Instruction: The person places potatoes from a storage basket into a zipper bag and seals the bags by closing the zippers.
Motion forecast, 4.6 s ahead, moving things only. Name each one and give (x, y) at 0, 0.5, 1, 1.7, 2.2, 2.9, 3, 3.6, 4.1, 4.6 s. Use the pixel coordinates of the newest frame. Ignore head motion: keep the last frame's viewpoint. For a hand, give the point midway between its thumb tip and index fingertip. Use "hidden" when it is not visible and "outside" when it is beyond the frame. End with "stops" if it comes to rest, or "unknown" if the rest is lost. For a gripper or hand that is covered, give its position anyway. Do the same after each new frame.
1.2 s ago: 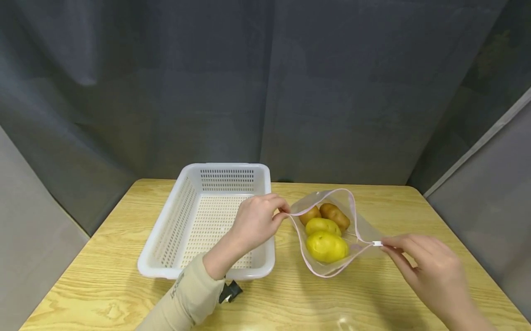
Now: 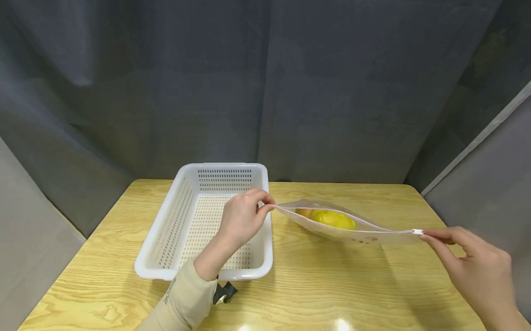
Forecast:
clear zipper bag of potatoes with pink seal: (339, 223) (341, 224) (339, 225) (338, 235) (339, 234) (337, 233) (337, 233) (336, 232) (336, 232) (339, 229)
left hand: (282, 205) (281, 202) (284, 210) (299, 224) (327, 227) (377, 229) (379, 228) (385, 229) (383, 228) (377, 224)
right hand: (428, 234) (432, 226) (423, 234) (409, 239) (404, 236) (396, 233) (396, 233) (394, 233) (395, 230) (403, 223)

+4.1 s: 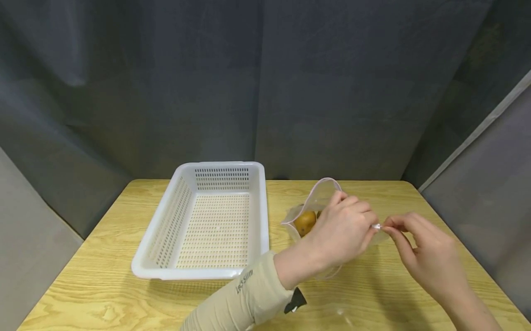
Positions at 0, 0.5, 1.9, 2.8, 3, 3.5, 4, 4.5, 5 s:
left hand: (379, 225) (373, 221) (361, 218) (365, 220) (365, 220) (362, 220) (360, 218) (356, 218) (352, 214)
right hand: (391, 226) (398, 220) (387, 218) (384, 219) (385, 219) (388, 218) (393, 218) (392, 219) (399, 219)

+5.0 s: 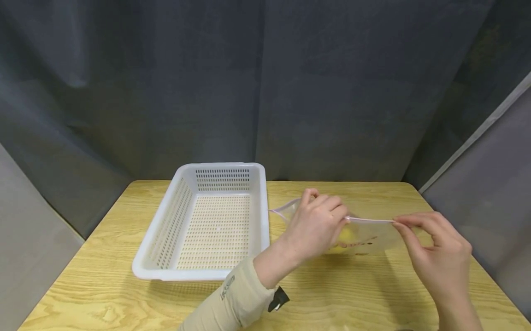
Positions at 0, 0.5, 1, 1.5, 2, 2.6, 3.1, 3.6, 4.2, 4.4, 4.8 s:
left hand: (353, 215) (348, 214) (339, 212) (338, 213) (337, 214) (342, 219) (339, 217) (333, 215) (331, 215) stops
right hand: (400, 220) (404, 221) (410, 220) (410, 221) (410, 221) (412, 222) (412, 221) (416, 222) stops

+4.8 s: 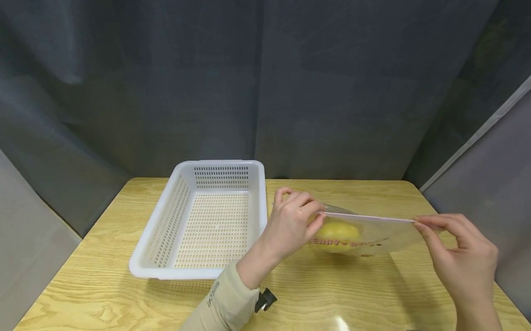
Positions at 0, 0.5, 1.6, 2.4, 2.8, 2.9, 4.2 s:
left hand: (329, 210) (329, 211) (330, 209) (323, 200) (318, 201) (317, 201) (305, 197)
right hand: (420, 219) (421, 219) (422, 218) (433, 216) (433, 216) (433, 216) (439, 219)

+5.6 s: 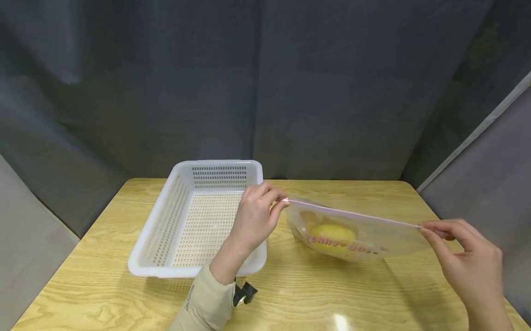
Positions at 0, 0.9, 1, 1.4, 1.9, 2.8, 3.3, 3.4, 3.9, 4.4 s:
clear zipper bag of potatoes with pink seal: (350, 234) (350, 241) (350, 241) (350, 241) (348, 245) (346, 248) (339, 239) (337, 236) (335, 232) (344, 245)
left hand: (295, 200) (300, 212) (300, 213) (302, 216) (302, 227) (308, 236) (297, 225) (295, 223) (293, 223) (296, 217)
right hand: (425, 225) (421, 236) (421, 236) (419, 237) (416, 244) (408, 251) (394, 241) (392, 238) (396, 234) (428, 225)

